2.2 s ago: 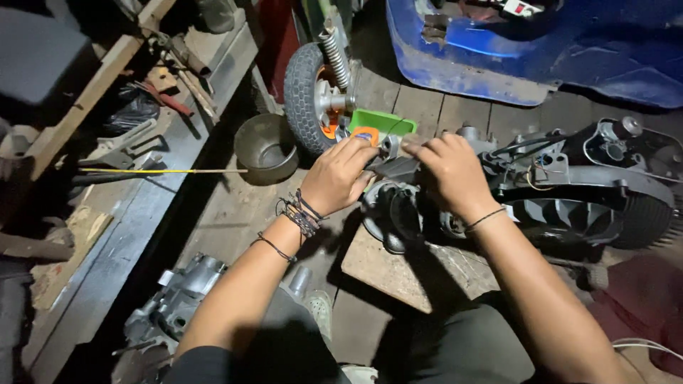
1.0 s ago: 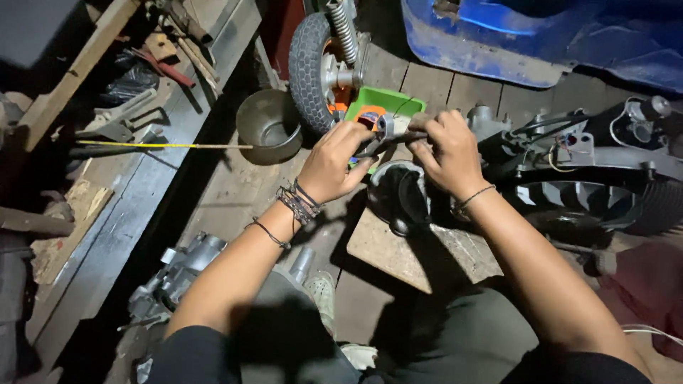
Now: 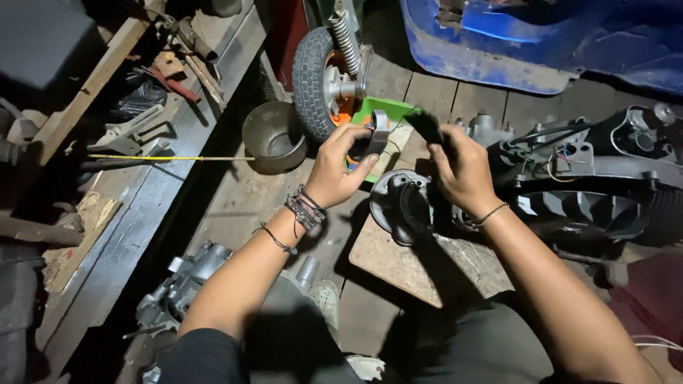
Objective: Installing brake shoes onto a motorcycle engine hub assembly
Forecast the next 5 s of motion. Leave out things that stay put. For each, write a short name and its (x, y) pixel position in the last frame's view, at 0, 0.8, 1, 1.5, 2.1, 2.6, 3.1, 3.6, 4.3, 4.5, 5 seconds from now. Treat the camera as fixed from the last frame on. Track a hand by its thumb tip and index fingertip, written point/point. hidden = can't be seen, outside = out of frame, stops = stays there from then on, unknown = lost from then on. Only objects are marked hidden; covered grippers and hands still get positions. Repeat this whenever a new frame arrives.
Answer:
curved metal brake shoe: (374, 141) (376, 158) (374, 163) (373, 155) (377, 165) (380, 164) (377, 155) (382, 158) (383, 160) (372, 146) (367, 148)
black wire brush: (432, 132) (420, 143) (412, 148) (432, 141) (432, 145) (424, 150) (415, 147) (416, 145) (414, 147) (417, 141) (421, 137)
left hand: (375, 155)/(372, 134) (379, 168)/(377, 148) (381, 172)/(380, 153) (378, 171)/(375, 147) (379, 184)/(378, 159) (381, 180)/(380, 158) (386, 163)/(383, 145) (392, 168)/(390, 150) (391, 171)/(388, 151) (374, 154)/(374, 136) (358, 136)/(363, 130)
right hand: (435, 145)/(433, 133) (415, 155)/(417, 140) (411, 159)/(409, 141) (432, 153)/(436, 141) (430, 156)/(439, 151) (416, 162)/(427, 158) (413, 163)/(424, 157) (415, 159)/(417, 128) (412, 161)/(416, 130) (418, 160)/(420, 130) (429, 153)/(428, 130)

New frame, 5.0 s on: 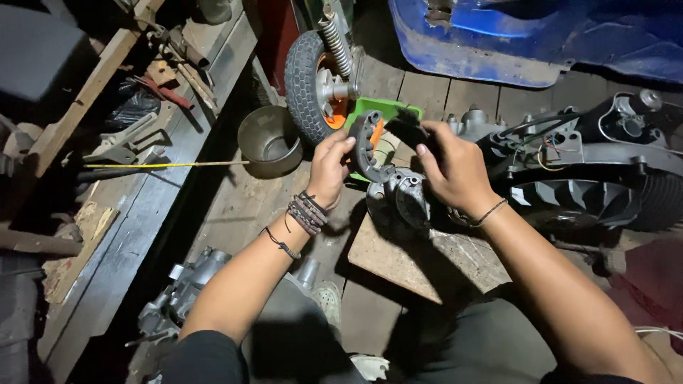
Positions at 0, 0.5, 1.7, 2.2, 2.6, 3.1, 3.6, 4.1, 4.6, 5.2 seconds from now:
curved metal brake shoe: (362, 148) (361, 156) (358, 171) (352, 183) (357, 179) (363, 161) (350, 169) (365, 176) (372, 170) (376, 179)
black wire brush: (414, 134) (407, 134) (430, 127) (469, 150) (450, 164) (449, 180) (476, 155) (464, 164) (447, 166) (458, 161)
left hand: (352, 136)/(357, 130) (356, 144)/(364, 139) (357, 141)/(365, 156) (369, 150)/(371, 161) (368, 150)/(371, 158) (372, 151)/(367, 162) (355, 141)/(362, 150) (370, 148)/(373, 158) (379, 152)/(377, 164) (380, 157)/(379, 166)
right hand: (422, 150)/(421, 127) (416, 153)/(412, 122) (429, 146)/(430, 126) (450, 119)/(419, 147) (405, 150)/(407, 152) (400, 159)/(399, 157) (433, 130)/(413, 141) (424, 137)/(410, 152) (414, 147)/(414, 165) (418, 144)/(416, 162)

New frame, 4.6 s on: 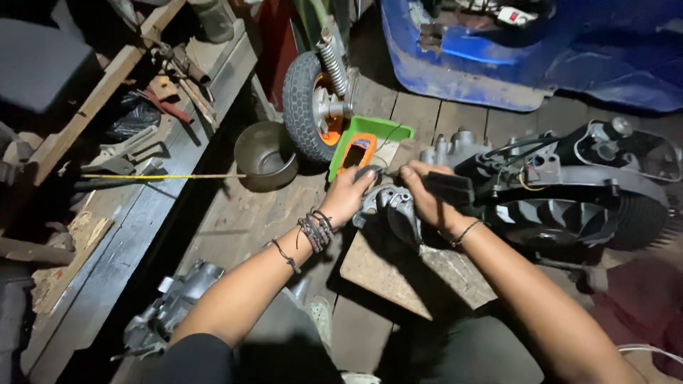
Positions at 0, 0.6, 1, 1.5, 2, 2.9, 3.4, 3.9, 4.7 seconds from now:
curved metal brake shoe: (366, 187) (369, 195) (351, 187) (363, 194) (362, 198) (358, 199) (353, 190) (366, 185) (363, 196)
black wire brush: (438, 185) (448, 180) (464, 170) (449, 184) (438, 194) (423, 211) (440, 199) (425, 202) (433, 200)
left hand: (373, 170)/(370, 181) (373, 174)/(372, 183) (353, 159)/(361, 170) (370, 168)/(374, 177) (366, 170)/(370, 177) (368, 177)/(367, 185) (357, 163)/(363, 173) (376, 176)/(374, 179) (372, 176)/(371, 183)
right hand: (406, 166)/(406, 183) (410, 164)/(408, 180) (420, 156)/(422, 154) (409, 160)/(407, 176) (396, 184)/(394, 181) (398, 201)/(397, 197) (395, 181)/(394, 180) (387, 188)/(385, 186) (399, 184)/(402, 184)

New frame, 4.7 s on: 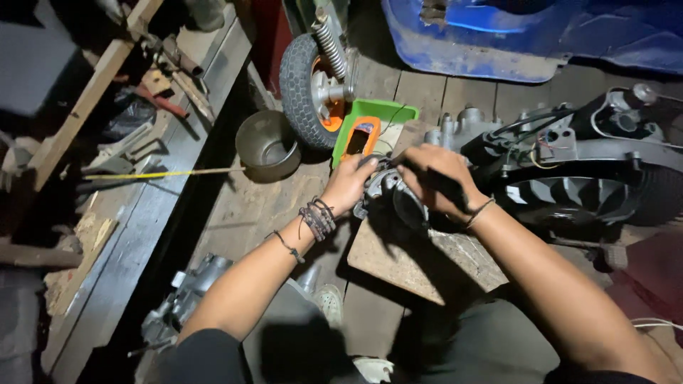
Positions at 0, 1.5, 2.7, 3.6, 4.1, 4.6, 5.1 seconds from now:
black wire brush: (438, 182) (442, 188) (439, 184) (462, 176) (430, 190) (435, 192) (435, 190)
right hand: (402, 168)/(405, 167) (396, 176)/(393, 174) (398, 176)/(394, 175) (408, 163)/(412, 165) (397, 179)/(398, 176) stops

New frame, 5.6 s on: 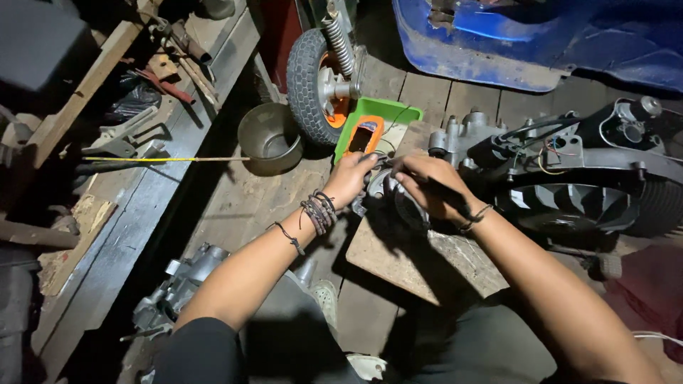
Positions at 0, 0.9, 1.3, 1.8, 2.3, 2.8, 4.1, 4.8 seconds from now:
curved metal brake shoe: (366, 179) (366, 185) (367, 183) (367, 182) (368, 185) (363, 182) (368, 185) (359, 166)
black wire brush: (439, 190) (452, 172) (439, 184) (451, 180) (461, 166) (472, 164) (466, 164) (411, 147)
left hand: (372, 155)/(372, 166) (378, 159)/(378, 168) (376, 158)/(375, 168) (379, 157)/(377, 166) (377, 158)/(377, 170) (370, 152)/(375, 161) (377, 150)/(381, 157) (361, 137)/(372, 143)
right hand: (395, 175)/(397, 176) (408, 165)/(403, 166) (399, 174)/(401, 177) (405, 169)/(405, 171) (410, 165)/(403, 166) (416, 165)/(413, 169) (411, 156)/(410, 156) (401, 160)/(416, 155)

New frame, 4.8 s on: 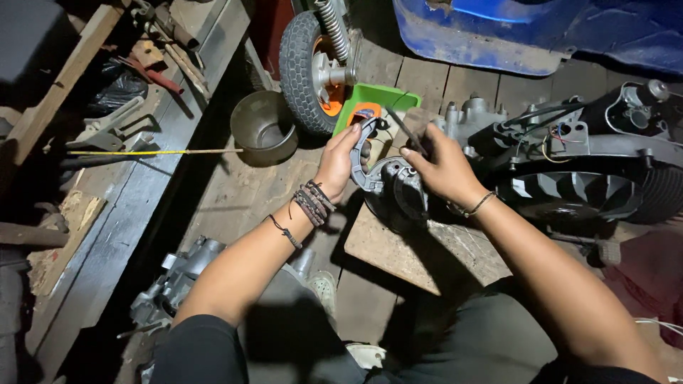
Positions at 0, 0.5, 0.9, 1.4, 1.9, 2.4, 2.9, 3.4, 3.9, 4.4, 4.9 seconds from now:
curved metal brake shoe: (357, 157) (372, 167) (359, 147) (353, 120) (370, 130) (353, 139) (380, 182) (430, 215) (414, 174) (404, 136) (397, 137)
black wire brush: (412, 137) (411, 119) (399, 128) (416, 122) (429, 143) (400, 142) (423, 134) (430, 136) (472, 114) (452, 115) (433, 130)
left hand: (359, 127)/(371, 133) (375, 138)/(386, 140) (352, 125)/(362, 126) (340, 103)/(351, 99) (372, 101)/(374, 126) (354, 105)/(354, 137) (401, 189)/(382, 181) (439, 220)/(421, 221) (423, 227)/(419, 141) (390, 152)/(393, 125) (387, 149)/(393, 122)
right hand: (401, 151)/(417, 145) (416, 140)/(421, 149) (402, 149)/(412, 153) (428, 142)/(433, 142) (439, 167)/(443, 152) (415, 168)/(412, 146) (434, 156)/(435, 140) (415, 155)/(417, 159) (450, 131)/(447, 132) (437, 131)/(431, 136) (427, 163)/(443, 103)

